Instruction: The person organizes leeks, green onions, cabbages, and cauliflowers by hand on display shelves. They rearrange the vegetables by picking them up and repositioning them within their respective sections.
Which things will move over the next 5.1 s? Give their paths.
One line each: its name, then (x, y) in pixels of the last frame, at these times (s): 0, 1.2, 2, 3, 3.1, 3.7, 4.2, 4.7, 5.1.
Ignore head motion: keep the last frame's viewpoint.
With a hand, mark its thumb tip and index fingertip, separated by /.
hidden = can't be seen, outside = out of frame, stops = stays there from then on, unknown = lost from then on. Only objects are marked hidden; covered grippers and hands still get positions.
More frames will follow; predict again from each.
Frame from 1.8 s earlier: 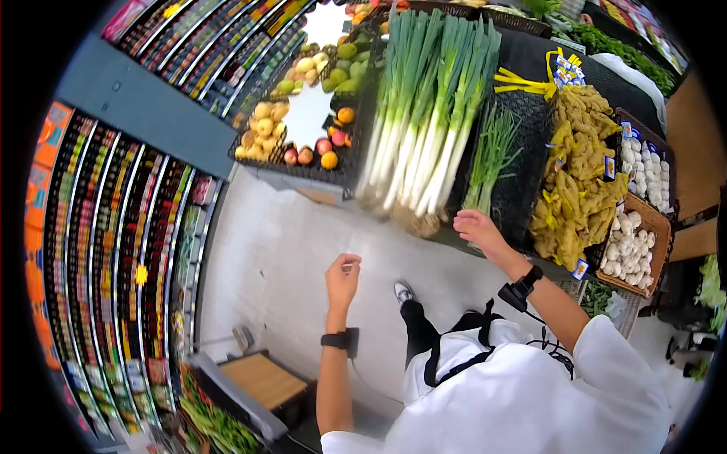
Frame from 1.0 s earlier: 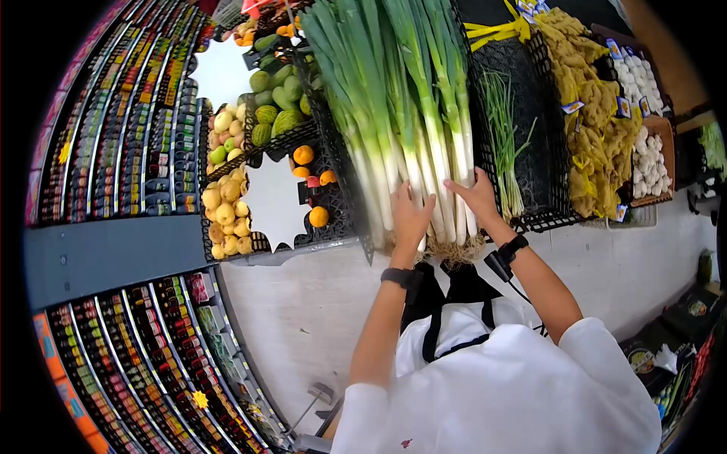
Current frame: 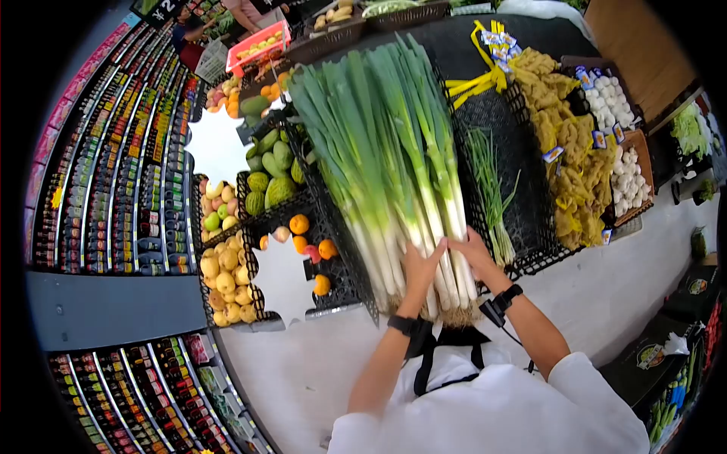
bunch of long leeks: (429, 176) (438, 184) (473, 170) (524, 117) (512, 114) (495, 138) stops
loose green leek leaf: hidden hidden hidden (428, 194) (428, 194) (428, 194) (428, 194) (419, 185) (542, 225)
left hand: (445, 237)/(422, 236) (452, 229)/(444, 218) (487, 268)/(470, 218) (543, 171)/(519, 146) (533, 160)/(516, 143) (506, 200)/(488, 166) (397, 238)/(351, 226) (386, 239)/(359, 220) (398, 235)/(365, 215)
right hand: (444, 236)/(448, 227) (455, 269)/(464, 233) (472, 303)/(495, 248) (529, 195)/(540, 161) (525, 191)/(536, 160) (511, 195)/(526, 167) (423, 232)/(442, 213) (437, 187)/(431, 175) (537, 221)/(529, 198)

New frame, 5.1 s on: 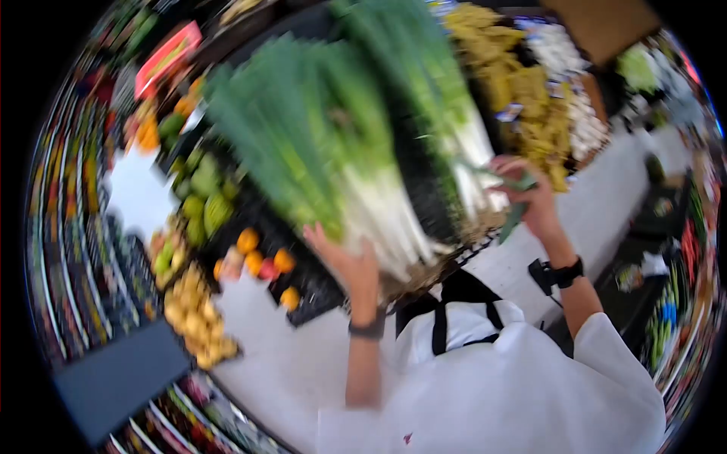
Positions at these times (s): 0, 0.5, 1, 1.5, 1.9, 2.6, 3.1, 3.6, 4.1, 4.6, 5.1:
large bunch of leeks: (329, 165) (329, 165) (329, 165) (329, 165) (329, 165) (329, 165) (329, 165) (337, 191) (338, 191) (340, 190) (339, 180)
loose green leek leaf: (517, 195) (565, 246) (574, 217) (541, 174) (580, 164) hidden hidden hidden hidden hidden hidden
left hand: (358, 235)/(317, 223) (447, 187)/(453, 169) (333, 116)/(338, 100) (394, 85)/(402, 79) (585, 139)/(590, 130) (585, 143)/(574, 142) (374, 254)/(341, 254) (358, 239)/(305, 242) (358, 233)/(307, 230) (347, 228)/(316, 229) (359, 230)/(327, 220)
right hand: (513, 194)/(501, 171) (576, 210)/(572, 209) (568, 191)/(567, 190) (532, 147)/(523, 136) (582, 151)/(581, 146) (635, 143)/(629, 137) (430, 239)/(429, 210) (377, 211)/(395, 186) (374, 204)/(387, 187) (386, 192)/(382, 193) (386, 207)/(383, 188)

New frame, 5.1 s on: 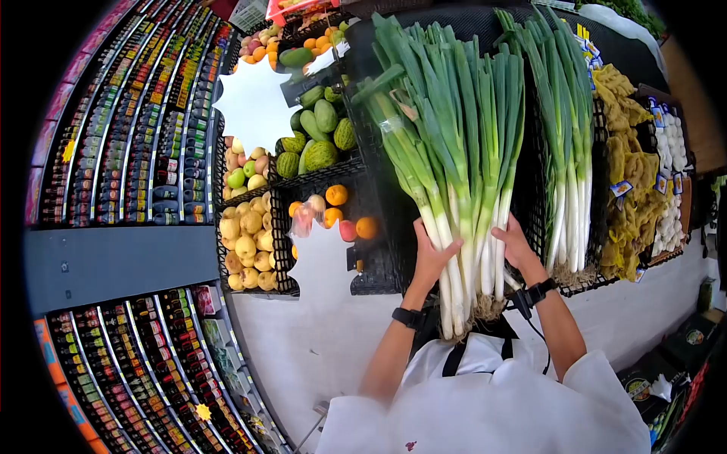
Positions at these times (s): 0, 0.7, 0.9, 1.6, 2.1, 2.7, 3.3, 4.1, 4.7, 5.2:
large bunch of leeks: (460, 182) (472, 191) (472, 178) (643, 198) (600, 152) (581, 154) (581, 160) stops
small bunch of leeks: hidden hidden hidden (452, 165) (452, 165) (452, 165) (452, 165) (442, 164) (430, 167) (429, 164)
taped leek bundle: (415, 176) (431, 179) (473, 177) (621, 183) (585, 138) (577, 148) (547, 156) stops
left hand: (461, 236)/(433, 213) (482, 259)/(444, 212) (491, 276)/(457, 233) (591, 299)/(574, 217) (607, 219)/(580, 167) (587, 209)/(559, 175) (464, 233)/(440, 212) (460, 235)/(447, 220) (447, 239)/(432, 211) (451, 247)/(424, 213)
right hand: (489, 225)/(491, 205) (482, 250)/(491, 212) (499, 272)/(512, 206) (595, 281)/(613, 229) (603, 214)/(609, 181) (586, 200)/(602, 170) (548, 219)/(561, 193) (462, 238)/(480, 219) (435, 230)/(440, 201) (416, 211)/(443, 182)

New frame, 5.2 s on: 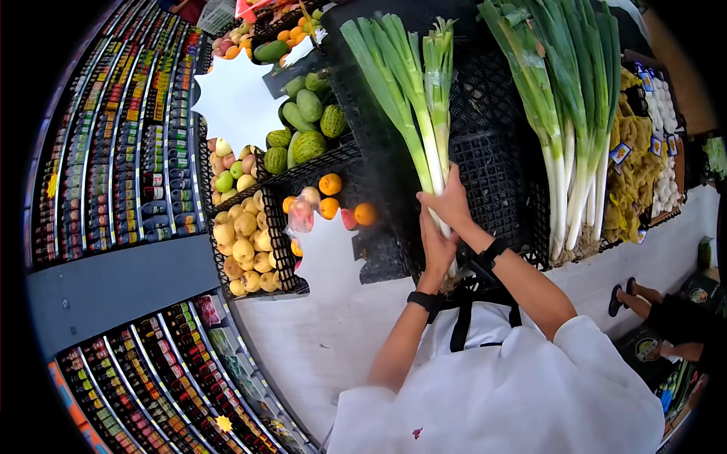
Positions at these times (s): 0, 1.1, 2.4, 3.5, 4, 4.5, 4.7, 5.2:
large bunch of leeks: (577, 119) (577, 119) (578, 126) (571, 123) (584, 126) (481, 113) (474, 117) (474, 120)
small bunch of leeks: (426, 142) (393, 147) stops
taped leek bundle: (543, 119) (524, 128) (438, 143) stops
left hand: (457, 224)/(425, 193) (559, 171)/(539, 149) (579, 179)/(558, 149) (589, 159)/(571, 154) (597, 174)/(576, 141) (520, 183)/(503, 158) (507, 175)/(493, 157) (507, 166)/(493, 152)
right hand: (417, 191)/(441, 158) (556, 177)/(567, 151) (588, 179)/(617, 160) (578, 164)/(596, 151) (589, 179)/(595, 147) (515, 179)/(531, 147) (503, 177)/(518, 146) (516, 144)/(517, 138)

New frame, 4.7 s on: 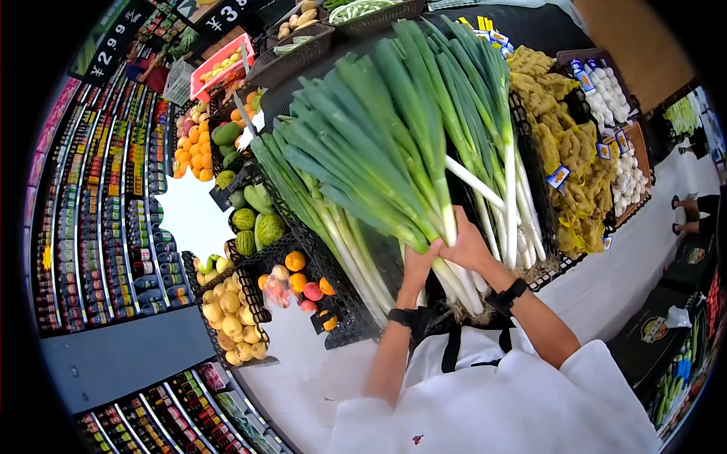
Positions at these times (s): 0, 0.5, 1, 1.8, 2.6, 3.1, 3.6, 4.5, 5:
large bunch of leeks: (400, 187) (402, 188) (398, 191) (397, 199) (378, 199) (428, 178) (411, 184) (397, 204) (397, 204)
left hand: (440, 236)/(426, 219) (438, 227)/(426, 213) (404, 225)/(401, 214) (392, 225)/(402, 218) (390, 227)/(388, 219) (435, 237)/(416, 197) (386, 214)/(380, 193) (473, 207)/(435, 178) (518, 214)/(488, 199)
right hand: (432, 241)/(445, 206) (441, 206)/(448, 193) (459, 191)/(468, 167) (486, 238)/(496, 225) (460, 265)/(462, 244) (427, 244)/(462, 197) (420, 242)/(443, 199) (520, 214)/(536, 188) (507, 202)/(529, 178)

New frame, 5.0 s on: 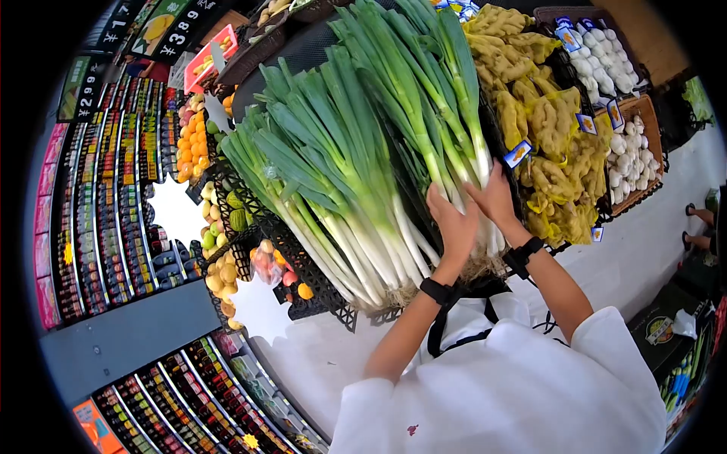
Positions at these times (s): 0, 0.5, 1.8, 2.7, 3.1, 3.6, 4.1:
bunch of long leeks: (449, 142) (442, 136) (364, 156) (323, 179) (326, 182) (336, 178) (336, 178)
few long leeks: hidden hidden hidden (407, 145) (407, 145) (407, 145) (429, 154)
left hand: (470, 196)/(435, 180) (467, 185)/(436, 176) (380, 242)/(308, 204) (322, 225)/(301, 202) (360, 215)/(331, 187) (342, 206)/(299, 198) (341, 224)/(314, 214)
right hand: (466, 181)/(495, 153) (460, 177)/(481, 159) (369, 220)/(373, 173) (354, 226)/(363, 193) (377, 200)/(373, 165) (451, 171)/(471, 146) (451, 175)/(471, 153)

